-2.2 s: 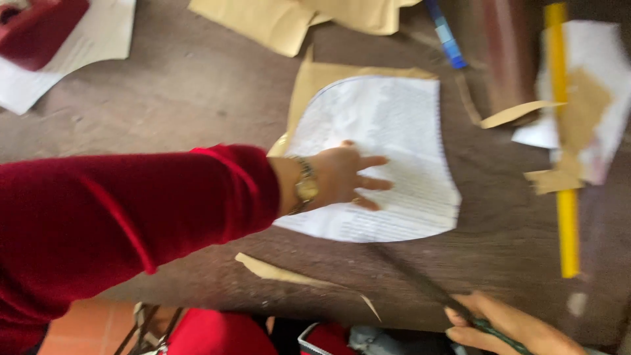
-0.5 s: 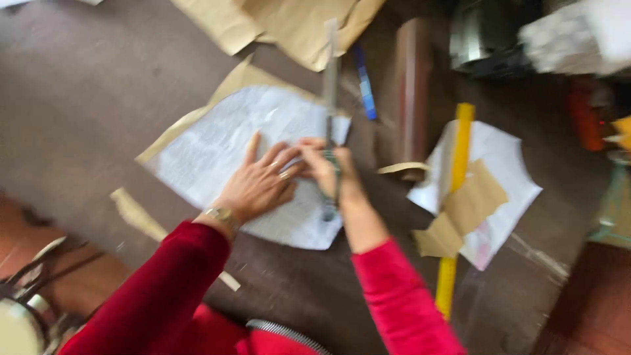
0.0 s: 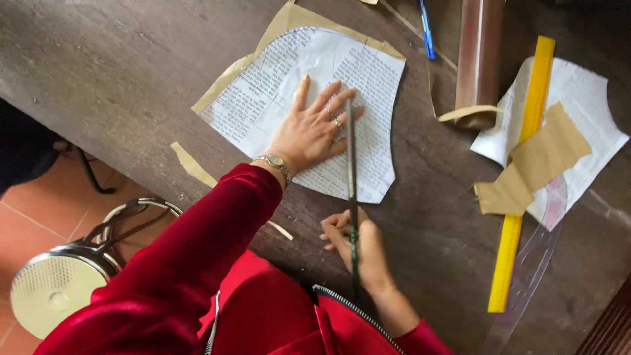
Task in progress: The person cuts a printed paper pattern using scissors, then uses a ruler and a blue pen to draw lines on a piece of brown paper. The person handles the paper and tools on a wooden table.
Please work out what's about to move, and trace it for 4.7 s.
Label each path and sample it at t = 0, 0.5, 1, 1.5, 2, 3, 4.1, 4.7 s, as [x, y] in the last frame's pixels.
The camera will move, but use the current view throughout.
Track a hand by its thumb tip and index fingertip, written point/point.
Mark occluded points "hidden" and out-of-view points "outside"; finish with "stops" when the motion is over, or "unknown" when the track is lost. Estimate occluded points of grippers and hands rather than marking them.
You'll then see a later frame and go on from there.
green-handled scissors: [353, 205] [316, 217] outside [442, 113] [512, 61] [488, 111] [475, 92] [469, 90]
short curved brown paper strip: [465, 112] [465, 112] [465, 112] [469, 96] [505, 75] [513, 20] stops
reddish-brown wooden block: [480, 54] [480, 54] [480, 54] [481, 25] outside stops
yellow ruler: [521, 176] [521, 176] [521, 176] [521, 176] [543, 150] [569, 57] stops
small printed paper pattern: [562, 133] [562, 133] [562, 133] [562, 133] [603, 121] [584, 33] stops
notched brown paper scrap: [534, 160] [534, 160] [534, 160] [534, 160] [530, 187] hidden [544, 137] [544, 137]
left hand: [354, 138]/[361, 108] [353, 142]/[362, 109] [352, 149]/[364, 116] [355, 139]/[372, 99] [355, 142]/[375, 98] [358, 145]/[373, 91] stops
right hand: [325, 224]/[337, 226] [297, 232]/[303, 239] outside [450, 133]/[455, 112] [510, 94]/[522, 66] [501, 104]/[480, 140] [471, 99]/[477, 113] [471, 98]/[482, 111]

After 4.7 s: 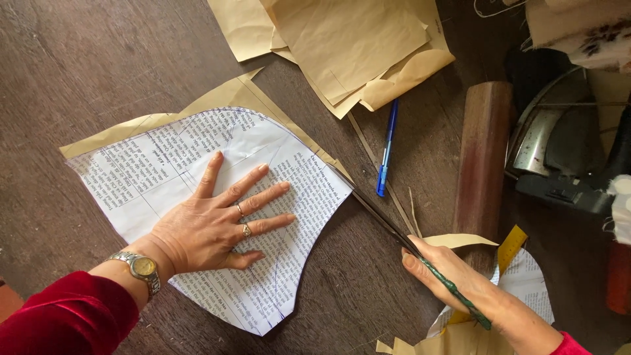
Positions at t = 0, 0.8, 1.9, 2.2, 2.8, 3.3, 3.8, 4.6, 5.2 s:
green-handled scissors: [406, 243] [395, 230] [390, 228] [389, 228] [386, 224] [384, 218] [383, 218] [375, 203] [371, 191]
large printed paper pattern: [219, 209] [219, 214] [215, 217] stops
right hand: [403, 257]/[412, 269] [393, 244]/[397, 258] [388, 240]/[408, 257] [387, 240]/[404, 262] [385, 236]/[402, 253] [381, 231]/[385, 248] [384, 232]/[402, 246] [372, 215]/[385, 233] [368, 204]/[394, 215]

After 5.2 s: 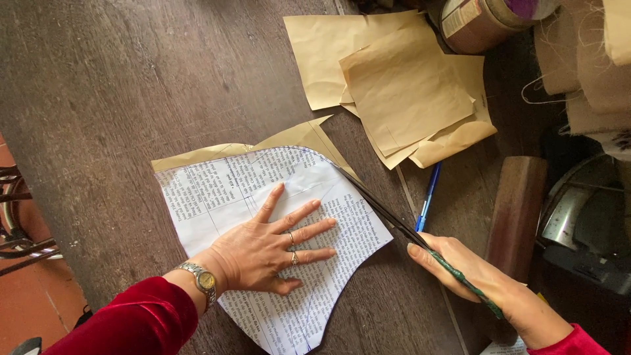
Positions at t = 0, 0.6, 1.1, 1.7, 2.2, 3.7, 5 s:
green-handled scissors: [412, 237] [409, 224] [410, 218] [405, 210] [409, 199] [400, 170] [403, 172]
right hand: [409, 248]/[431, 263] [406, 237]/[426, 250] [408, 232]/[435, 242] [402, 221]/[424, 233] [409, 214]/[429, 221] [398, 187]/[422, 188] [407, 192]/[427, 195]

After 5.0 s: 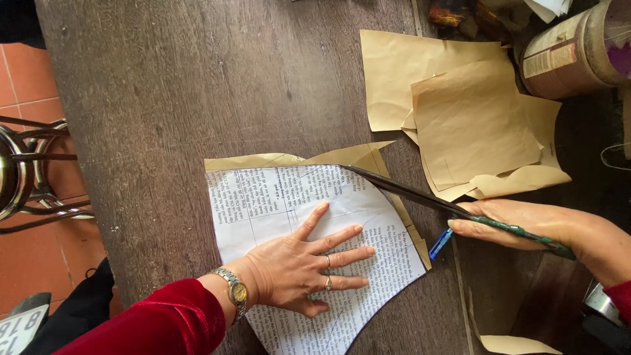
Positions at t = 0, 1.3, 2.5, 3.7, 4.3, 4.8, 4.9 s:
green-handled scissors: [454, 209] [450, 192] [444, 175] [417, 167] [416, 167] [401, 168] [399, 169]
right hand: [455, 231]/[476, 238] [448, 212]/[476, 217] [442, 195]/[476, 194] [413, 187]/[425, 187] [415, 187]/[452, 179] [397, 188]/[430, 186] [395, 189]/[428, 183]

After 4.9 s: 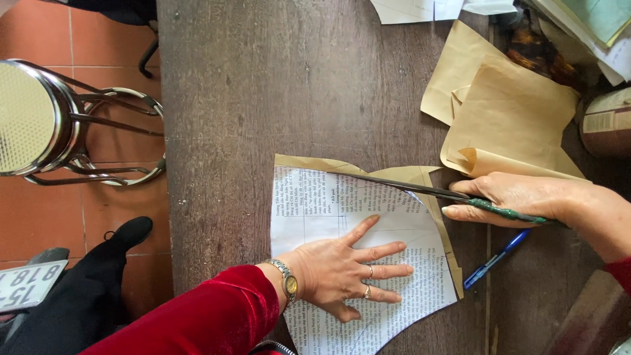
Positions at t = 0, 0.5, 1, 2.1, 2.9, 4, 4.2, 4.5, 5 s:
green-handled scissors: [452, 195] [450, 196] [431, 194] [403, 186] [407, 189] [471, 201] [470, 288] [441, 328] [459, 198]
left hand: [357, 325]/[400, 301] [356, 324]/[399, 301] [356, 324]/[400, 301] [355, 323]/[398, 300] [355, 322]/[397, 299] [356, 324]/[401, 300] [363, 319]/[412, 304] [365, 327]/[415, 311] [372, 334]/[423, 308]
right hand: [446, 214]/[478, 215] [447, 215]/[480, 216] [423, 213]/[433, 219] [399, 204]/[418, 208] [403, 207]/[425, 211] [449, 229]/[474, 225] [435, 303]/[445, 301] [412, 308]/[425, 314] [438, 218]/[455, 215]

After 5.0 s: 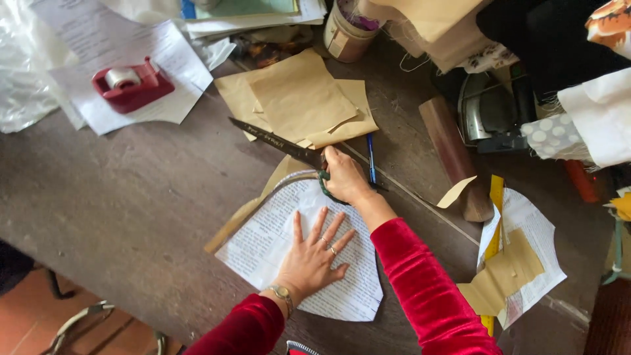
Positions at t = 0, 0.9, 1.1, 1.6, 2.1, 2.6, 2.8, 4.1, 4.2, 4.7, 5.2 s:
green-handled scissors: [315, 160] [489, 198] [514, 223] [423, 275] [435, 272] stops
angular brown paper offcut: [286, 168] [466, 181] [482, 195] [486, 201] stops
left hand: [353, 269]/[358, 230] [353, 273]/[363, 235] [354, 275]/[364, 237] [348, 271]/[355, 236] [351, 270]/[357, 235] [352, 273]/[358, 238] [353, 273]/[360, 238] [332, 284]/[345, 245] [328, 283]/[341, 244] [302, 282]/[342, 234] [311, 247]/[349, 232]
right hand: [324, 175]/[327, 166] [491, 223]/[505, 209] [513, 244]/[527, 240] [407, 292]/[430, 280] [429, 299]/[448, 279] [432, 297]/[437, 283] [394, 302]/[392, 292] [354, 296]/[349, 284] [353, 295]/[349, 284] [353, 295]/[349, 284] [378, 207]/[382, 207]

